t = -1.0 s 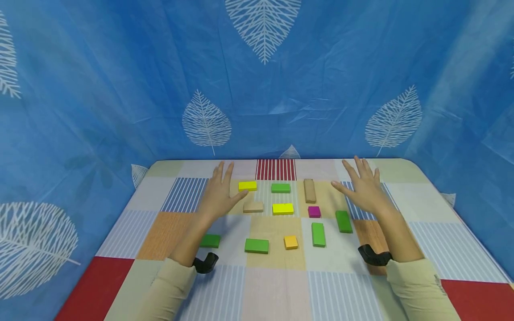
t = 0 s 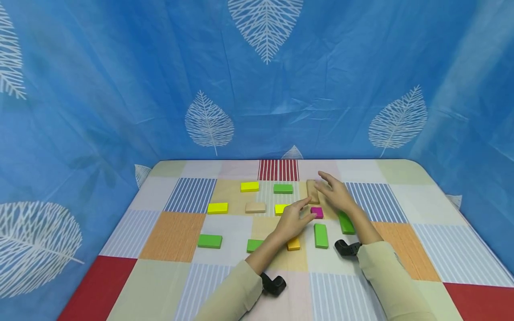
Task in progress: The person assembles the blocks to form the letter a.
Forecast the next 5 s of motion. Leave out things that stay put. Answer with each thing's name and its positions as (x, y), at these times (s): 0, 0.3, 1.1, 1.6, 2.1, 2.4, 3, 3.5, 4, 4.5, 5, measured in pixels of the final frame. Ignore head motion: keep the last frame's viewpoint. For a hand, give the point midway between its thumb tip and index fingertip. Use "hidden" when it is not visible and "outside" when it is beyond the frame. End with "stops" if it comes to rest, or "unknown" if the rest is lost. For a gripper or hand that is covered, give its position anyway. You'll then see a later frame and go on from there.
left hand: (316, 205) (318, 209) (318, 212) (311, 212) (311, 212) (312, 211) (312, 212) (312, 211) (312, 212) (312, 213) (319, 228)

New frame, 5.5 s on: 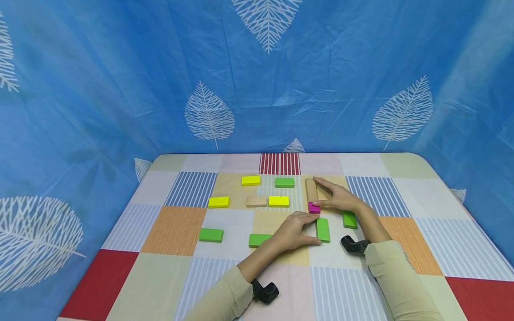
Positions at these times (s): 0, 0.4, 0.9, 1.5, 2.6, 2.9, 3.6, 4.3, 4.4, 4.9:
green block: (323, 229) (319, 230) (312, 227) stops
green block: (349, 219) (349, 219) (349, 219) (349, 219) (349, 219) (351, 210) (356, 203) stops
left hand: (323, 230) (320, 231) (312, 227) (312, 227) (312, 226) (312, 226) (312, 226) (313, 227) (312, 225) (293, 180)

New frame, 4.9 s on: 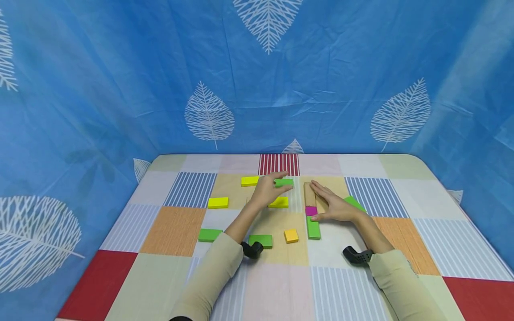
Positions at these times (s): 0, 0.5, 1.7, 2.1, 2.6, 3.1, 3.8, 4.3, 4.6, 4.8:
green block: (284, 183) (285, 183) (294, 182) stops
yellow block: (250, 181) (250, 181) (250, 181) (250, 181) (250, 181) (250, 181) (253, 180) (271, 181) stops
left hand: (293, 180) (286, 178) (295, 180) (295, 179) (294, 180) (262, 173) (250, 180) (268, 180) stops

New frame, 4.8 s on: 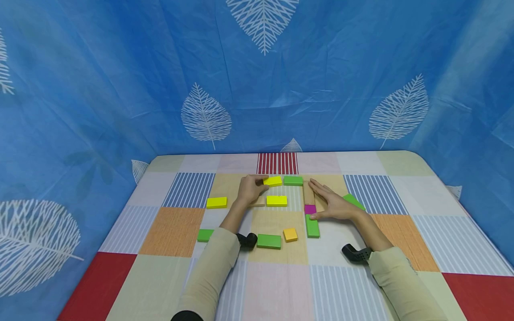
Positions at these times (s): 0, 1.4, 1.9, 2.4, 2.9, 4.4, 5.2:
yellow block: (277, 201) (277, 201) (277, 201) (277, 201) (277, 201) (295, 209) (295, 210)
left hand: (270, 180) (271, 181) (272, 181) (272, 180) (276, 193) (295, 209) (295, 210)

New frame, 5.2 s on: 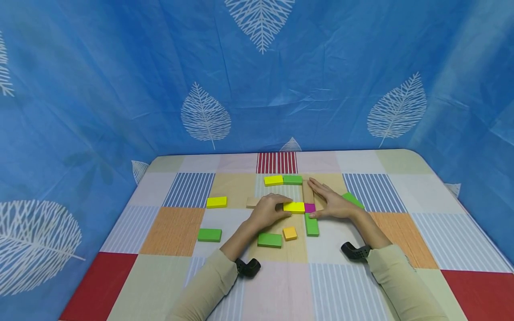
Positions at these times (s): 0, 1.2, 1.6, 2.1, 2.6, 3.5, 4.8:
plain wooden block: (252, 202) (256, 202) (263, 204) (272, 208) stops
small orange block: (289, 234) (289, 234) (289, 234) (289, 234) (289, 234) (289, 234) (301, 245)
left hand: (294, 207) (259, 202) (264, 204) (273, 207) (274, 208) (280, 209) (298, 242)

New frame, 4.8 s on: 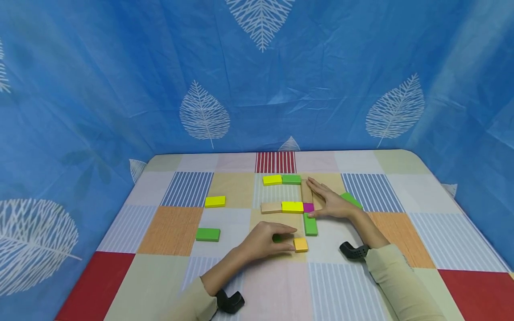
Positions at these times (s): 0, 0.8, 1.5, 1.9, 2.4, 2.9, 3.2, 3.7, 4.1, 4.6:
yellow block: (215, 202) (215, 202) (215, 202) (215, 201) (228, 203) (242, 210) (244, 212) (245, 214) (246, 215) (250, 216)
left hand: (297, 242) (292, 248) (237, 201) (215, 201) (226, 205) (240, 214) (241, 219) (244, 217) (247, 218) (251, 218)

